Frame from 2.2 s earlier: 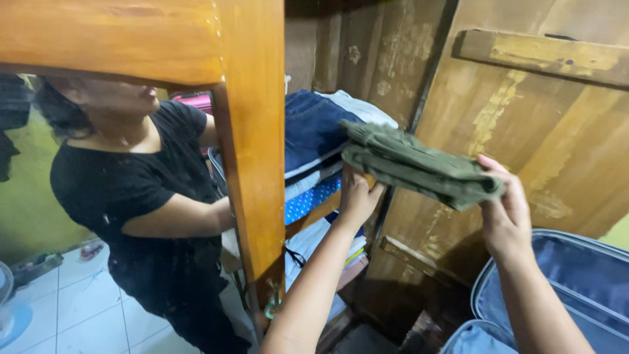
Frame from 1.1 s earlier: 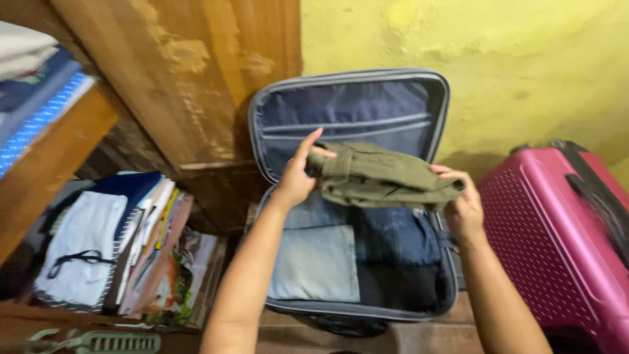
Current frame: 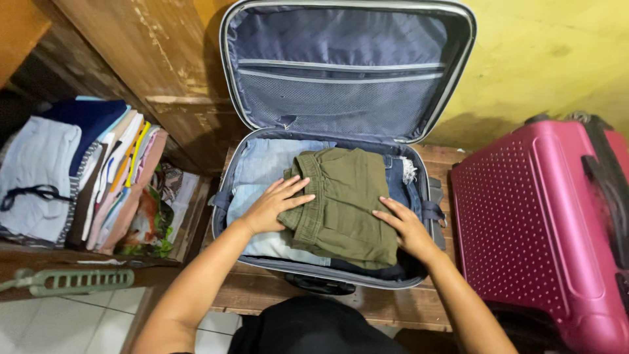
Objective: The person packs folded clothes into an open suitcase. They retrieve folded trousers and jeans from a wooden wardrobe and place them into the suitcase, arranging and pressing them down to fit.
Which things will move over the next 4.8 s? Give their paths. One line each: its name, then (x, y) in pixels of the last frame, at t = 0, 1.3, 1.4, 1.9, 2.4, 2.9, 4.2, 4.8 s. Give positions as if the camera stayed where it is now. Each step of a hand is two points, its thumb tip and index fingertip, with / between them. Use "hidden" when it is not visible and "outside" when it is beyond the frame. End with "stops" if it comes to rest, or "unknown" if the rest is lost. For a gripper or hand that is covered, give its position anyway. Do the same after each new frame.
olive green folded trousers: (343, 206) (335, 202) (336, 199) (340, 181) (337, 179) (334, 176) (330, 174) (348, 173)
left hand: (289, 226)/(314, 198) (289, 232)/(289, 232) (289, 227)/(290, 227) (297, 190)/(292, 182) (304, 170)/(296, 165) (300, 169)/(294, 167) (317, 207)/(320, 174) (308, 181)/(316, 152)
right hand: (400, 234)/(374, 211) (391, 245)/(380, 228) (395, 240)/(382, 225) (391, 194)/(391, 187) (381, 189)/(380, 174) (337, 206)/(323, 182) (339, 206)/(340, 185) (376, 188)/(387, 171)

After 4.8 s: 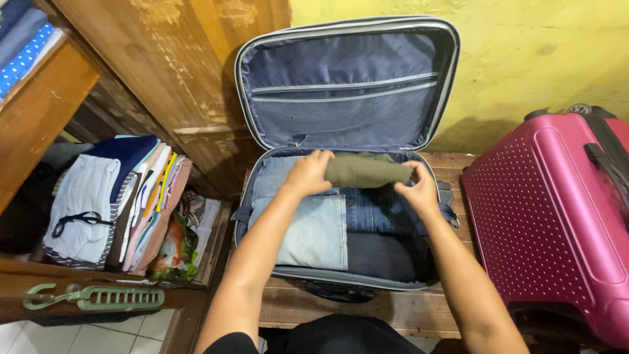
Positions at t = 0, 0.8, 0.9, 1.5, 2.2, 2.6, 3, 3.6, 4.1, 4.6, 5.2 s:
olive green folded trousers: (366, 171) (392, 239) (392, 240) (390, 241) (385, 236) (380, 234) (377, 233) (383, 235) (387, 235) stops
left hand: (329, 183)/(333, 155) (363, 226)/(364, 207) (364, 227)/(364, 208) (353, 213)/(336, 183) (387, 251)/(394, 222) (381, 258)/(387, 227) (379, 258)/(386, 228) (380, 259)/(386, 227) (379, 265)/(388, 226) (420, 269)/(429, 231) (419, 269)/(427, 231)
right hand: (394, 182)/(402, 164) (435, 218)/(438, 206) (434, 219)/(437, 207) (430, 221)/(437, 209) (398, 228)/(403, 207) (387, 234)/(399, 209) (384, 237)/(396, 209) (407, 267)/(411, 257) (427, 255)/(423, 253) (435, 205)/(439, 199) (466, 196)/(468, 195)

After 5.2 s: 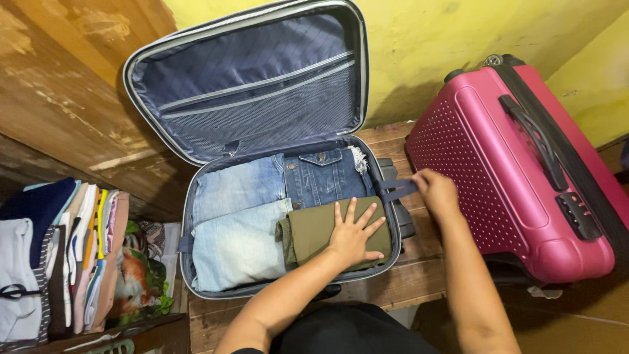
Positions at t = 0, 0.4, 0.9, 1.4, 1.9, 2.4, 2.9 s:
olive green folded trousers: (333, 232) (333, 232) (333, 232) (340, 234) (347, 238) stops
left hand: (382, 258)/(383, 218) (381, 259)/(380, 218) (287, 221)/(281, 200) (276, 219)/(266, 199) (277, 222)/(267, 202) (311, 230)/(312, 213) (318, 251)/(311, 212)
right hand: (413, 176)/(415, 174) (396, 191)/(392, 186) (318, 242)/(307, 225) (287, 248)/(286, 237) (289, 252)/(278, 231) (317, 277)/(310, 231) (317, 274)/(310, 229)

